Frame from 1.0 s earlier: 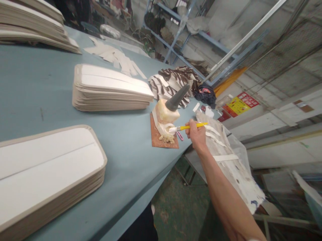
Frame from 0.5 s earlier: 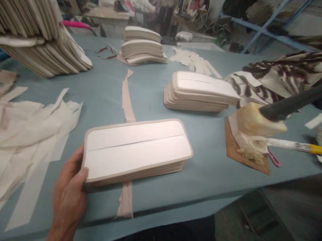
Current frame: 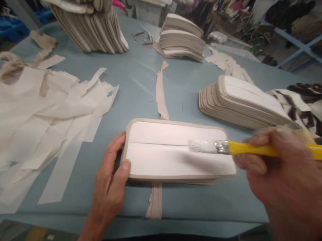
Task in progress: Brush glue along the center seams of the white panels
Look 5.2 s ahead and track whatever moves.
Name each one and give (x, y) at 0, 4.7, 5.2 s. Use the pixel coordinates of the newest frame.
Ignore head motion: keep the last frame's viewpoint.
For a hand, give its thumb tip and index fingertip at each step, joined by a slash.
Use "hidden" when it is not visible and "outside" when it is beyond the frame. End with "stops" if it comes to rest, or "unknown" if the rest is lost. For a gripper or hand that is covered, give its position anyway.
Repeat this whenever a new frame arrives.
yellow-handled glue brush: (247, 149) (233, 239) (185, 140)
translucent white fabric strip: hidden outside (151, 163)

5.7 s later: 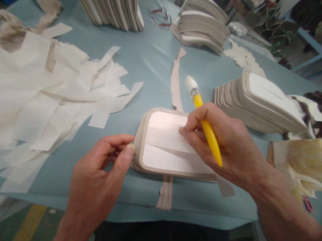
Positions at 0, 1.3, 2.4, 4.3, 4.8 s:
yellow-handled glue brush: (203, 119) (201, 118) (265, 134) (269, 139) (264, 138)
translucent white fabric strip: (169, 139) (171, 135) (199, 139) (197, 139) (193, 138)
left hand: (130, 147)/(131, 141) (145, 129)/(148, 126) unknown
right hand: (189, 133)/(191, 135) (186, 130)/(188, 131) (240, 139)/(252, 139) (245, 143)/(253, 144) (241, 142)/(247, 145)

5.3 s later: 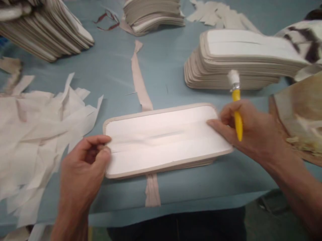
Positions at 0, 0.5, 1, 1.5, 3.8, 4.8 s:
yellow-handled glue brush: (236, 105) (236, 104) (240, 104) (218, 120) outside (161, 130)
white panel with beige border: (252, 46) (252, 46) (252, 46) (252, 46) (253, 38) (150, 139)
translucent white fabric strip: (161, 136) (158, 137) (153, 137) (160, 137) (160, 137) hidden
right hand: (207, 122)/(220, 120) (208, 121)/(223, 119) (213, 119)/(225, 114) (192, 140)/(197, 137) (253, 67)/(271, 35) (139, 176)/(149, 151)

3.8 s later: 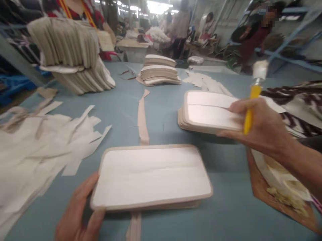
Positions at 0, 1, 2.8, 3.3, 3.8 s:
yellow-handled glue brush: (254, 97) (154, 167) (175, 170) (236, 165) (207, 168)
white panel with beige border: (219, 110) (137, 176) (146, 175) stops
left hand: (100, 202)/(96, 175) (104, 206)/(97, 185) unknown
right hand: (218, 131)/(229, 112) (127, 211)/(142, 185) (161, 153)/(175, 174) (221, 151)/(233, 169) (192, 156)/(206, 178)

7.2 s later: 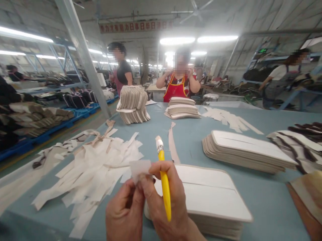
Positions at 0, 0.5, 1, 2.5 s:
yellow-handled glue brush: (164, 175) (231, 204) (194, 172) (176, 167)
translucent white fabric strip: (140, 175) (194, 195) (176, 187) (167, 181)
right hand: (147, 175)/(149, 176) (206, 193)/(220, 203) (186, 178)/(187, 180) (173, 176)/(170, 173)

